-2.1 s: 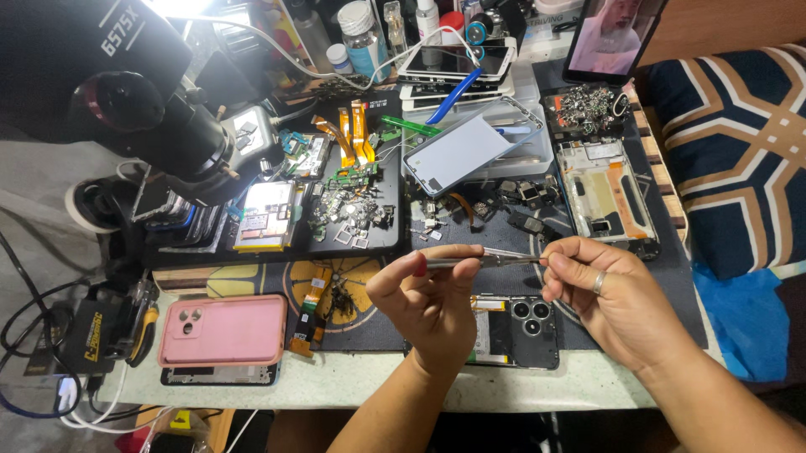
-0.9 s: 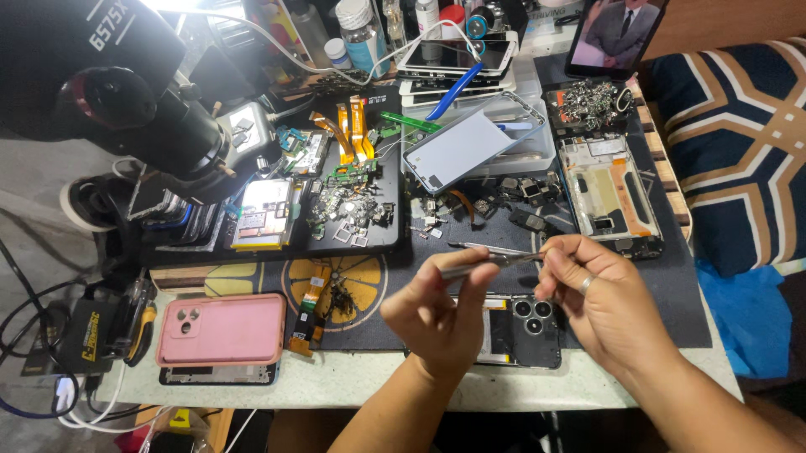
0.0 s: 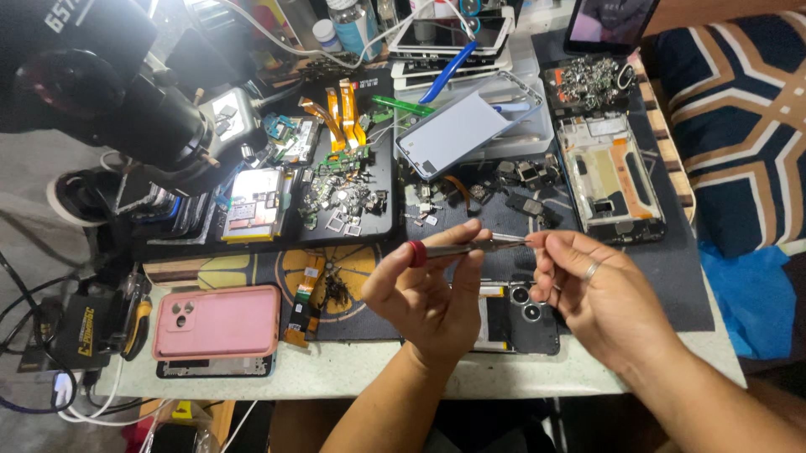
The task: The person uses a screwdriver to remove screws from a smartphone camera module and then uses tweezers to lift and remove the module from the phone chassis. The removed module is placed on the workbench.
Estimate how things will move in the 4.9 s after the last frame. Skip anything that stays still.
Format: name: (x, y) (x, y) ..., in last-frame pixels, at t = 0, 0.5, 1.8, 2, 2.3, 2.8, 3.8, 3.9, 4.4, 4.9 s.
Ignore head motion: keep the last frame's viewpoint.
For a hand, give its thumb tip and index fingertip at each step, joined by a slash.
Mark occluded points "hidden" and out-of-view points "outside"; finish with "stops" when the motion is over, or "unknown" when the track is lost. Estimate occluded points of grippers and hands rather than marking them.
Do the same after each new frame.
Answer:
red-capped precision screwdriver: (461, 249) (495, 273) hidden hidden hidden hidden (529, 340) (529, 341) (424, 264) (448, 277)
left hand: (477, 256)/(412, 248) (507, 282)/(482, 262) (539, 329)/(530, 307) (531, 334)/(532, 320) (537, 349)/(538, 338) (530, 343)/(544, 332) (523, 338)/(533, 328) (522, 334)/(528, 328) (438, 267)/(391, 250) (448, 267)/(401, 258)
right hand: (556, 239)/(533, 245) (553, 352)/(547, 295) (536, 359)/(535, 307) (536, 355)/(540, 313) (542, 352)/(538, 308) (536, 352)/(537, 310) (533, 352)/(538, 309) (534, 353)/(537, 311) (536, 359)/(532, 311) (518, 317)/(518, 283)

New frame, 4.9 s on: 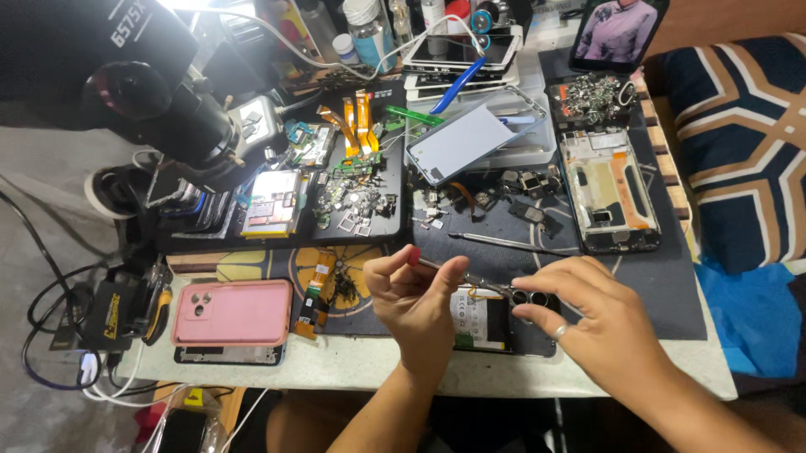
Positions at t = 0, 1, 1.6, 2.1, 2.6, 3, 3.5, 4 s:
red-capped precision screwdriver: (456, 276) (461, 263) (458, 261) (437, 262) (447, 274) (450, 272) (452, 273) (457, 266)
left hand: (456, 266)/(412, 255) (459, 258)/(422, 240) (455, 254)/(420, 238) (431, 264)/(386, 251) (445, 277)/(394, 269) (449, 277)/(400, 269) (456, 277)/(402, 274) (472, 280)/(415, 263)
right hand: (521, 316)/(522, 283) (517, 294)/(516, 279) (517, 284)/(522, 277) (530, 269)/(540, 259) (523, 277)/(529, 266) (518, 281)/(526, 270) (517, 281)/(526, 268) (524, 275)/(532, 265)

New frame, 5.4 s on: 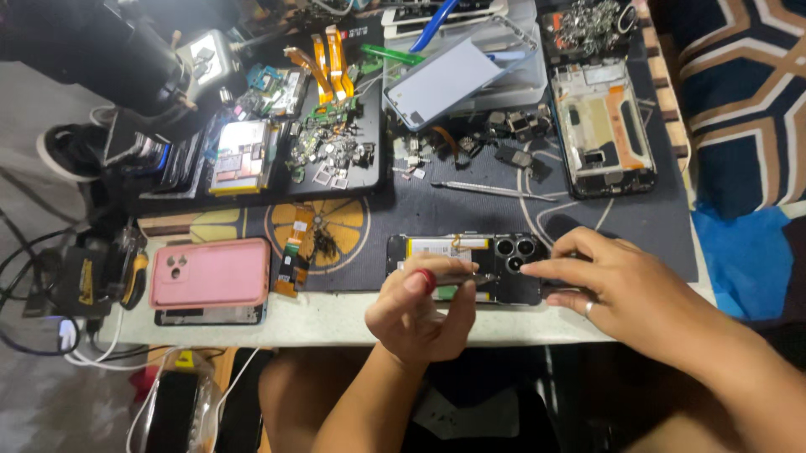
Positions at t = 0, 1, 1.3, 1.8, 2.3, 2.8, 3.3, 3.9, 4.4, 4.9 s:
red-capped precision screwdriver: (451, 279) (491, 297) (498, 292) (522, 309) (526, 309) (526, 324) (520, 314) (425, 226) (450, 162) (461, 175)
left hand: (469, 280)/(413, 278) (496, 293)/(486, 280) (514, 310)/(495, 296) (528, 306)/(525, 301) (520, 316)/(526, 306) (529, 333)/(534, 329) (515, 321)/(530, 321) (449, 243)/(404, 217) (461, 152)/(407, 126) (468, 156)/(416, 133)
right hand: (547, 308)/(525, 268) (555, 325)/(522, 286) (556, 324)/(521, 286) (523, 312)/(523, 288) (531, 306)/(530, 298) (531, 309)/(526, 296) (534, 305)/(521, 293) (530, 303)/(523, 291) (549, 254)/(551, 245) (516, 223)/(516, 209)

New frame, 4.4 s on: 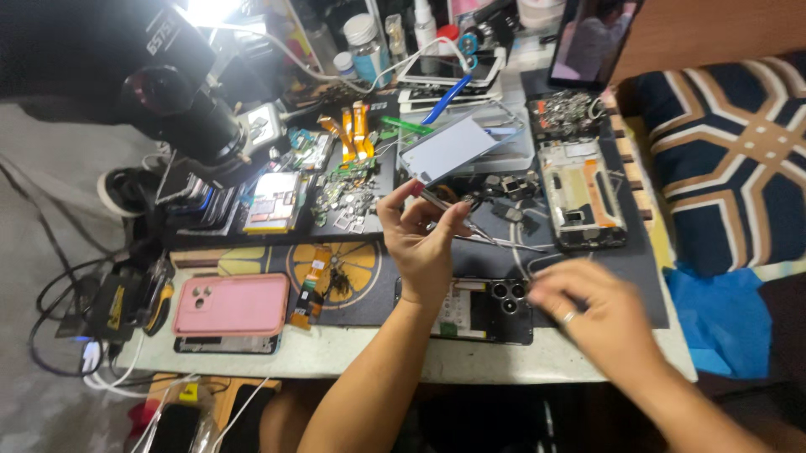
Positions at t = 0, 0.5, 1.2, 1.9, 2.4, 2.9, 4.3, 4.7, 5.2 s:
red-capped precision screwdriver: (453, 213) (462, 224) (462, 218) (486, 233) (453, 219) (451, 232) (448, 223) (450, 233) (506, 312)
left hand: (462, 205)/(420, 183) (467, 210)/(427, 189) (459, 218)/(428, 191) (484, 233)/(459, 214) (447, 223)/(411, 204) (451, 242)/(407, 231) (460, 232)/(409, 213) (459, 245)/(405, 218) (513, 324)/(494, 298)
right hand: (534, 295)/(536, 287) (506, 267)/(507, 255) (509, 253)/(508, 236) (512, 254)/(520, 252) (533, 234)/(526, 231) (539, 235)/(530, 235) (527, 240)/(520, 239) (555, 244)/(541, 244) (546, 338)/(531, 312)

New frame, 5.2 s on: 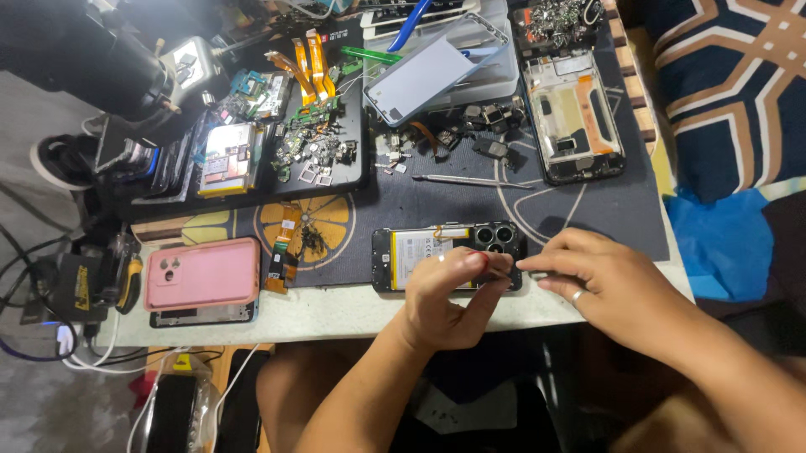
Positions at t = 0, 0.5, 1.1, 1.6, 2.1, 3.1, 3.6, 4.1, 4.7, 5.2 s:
red-capped precision screwdriver: (491, 268) (507, 272) (528, 285) (543, 297) (542, 297) (544, 300) (547, 309) (420, 213) (406, 202) (435, 180)
black smartphone with exposed battery: (446, 257) (446, 257) (446, 257) (446, 257) (446, 257) (446, 257) (446, 257) (446, 257) (445, 289) (443, 249)
left hand: (500, 279)/(474, 254) (513, 286)/(505, 257) (527, 299)/(522, 277) (523, 296)/(541, 286) (521, 303)/(544, 293) (527, 301)/(545, 296) (526, 302)/(552, 296) (416, 219)/(375, 179) (432, 208)/(423, 172) (456, 214)/(445, 204)
right hand: (538, 289)/(521, 263) (541, 292)/(518, 266) (536, 295)/(530, 285) (536, 302)/(526, 279) (536, 296)/(531, 279) (531, 301)/(526, 280) (537, 303)/(527, 281) (510, 305)/(510, 242) (496, 324)/(505, 247) (513, 268)/(532, 181)

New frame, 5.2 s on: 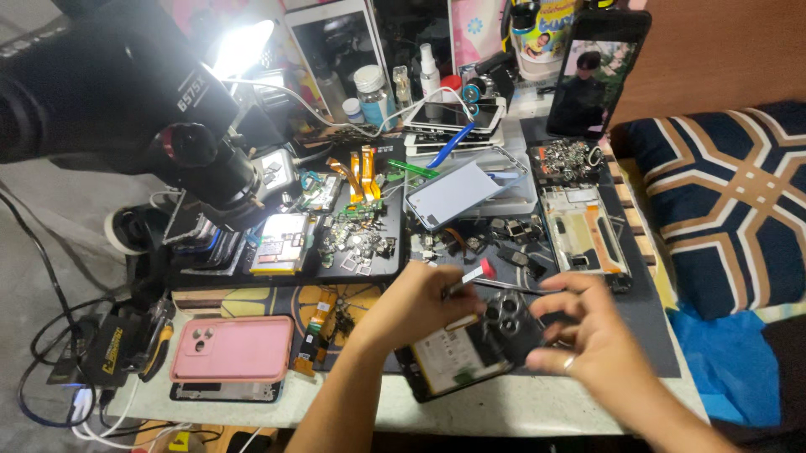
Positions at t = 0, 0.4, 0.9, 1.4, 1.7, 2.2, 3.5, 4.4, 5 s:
red-capped precision screwdriver: (463, 279) (464, 260) (460, 264) (458, 265) (459, 266) (463, 266) (395, 234) (446, 266) (447, 265)
black smartphone with exposed battery: (470, 342) (532, 298) (521, 287) (516, 285) (514, 284) (495, 296) (466, 332) stops
left hand: (481, 311)/(471, 301) (497, 270)/(497, 258) (491, 274)/(491, 263) (489, 274)/(487, 269) (488, 275)/(485, 268) (487, 283)/(486, 273) (401, 233)/(428, 250) (457, 259)/(445, 260) (459, 258)/(446, 262)
right hand: (530, 365)/(546, 288) (579, 258)/(588, 222) (553, 282)/(554, 251) (548, 283)/(550, 260) (544, 284)/(549, 259) (539, 292)/(534, 279) (535, 360)/(564, 367) (572, 164)/(573, 157) (565, 174)/(569, 167)

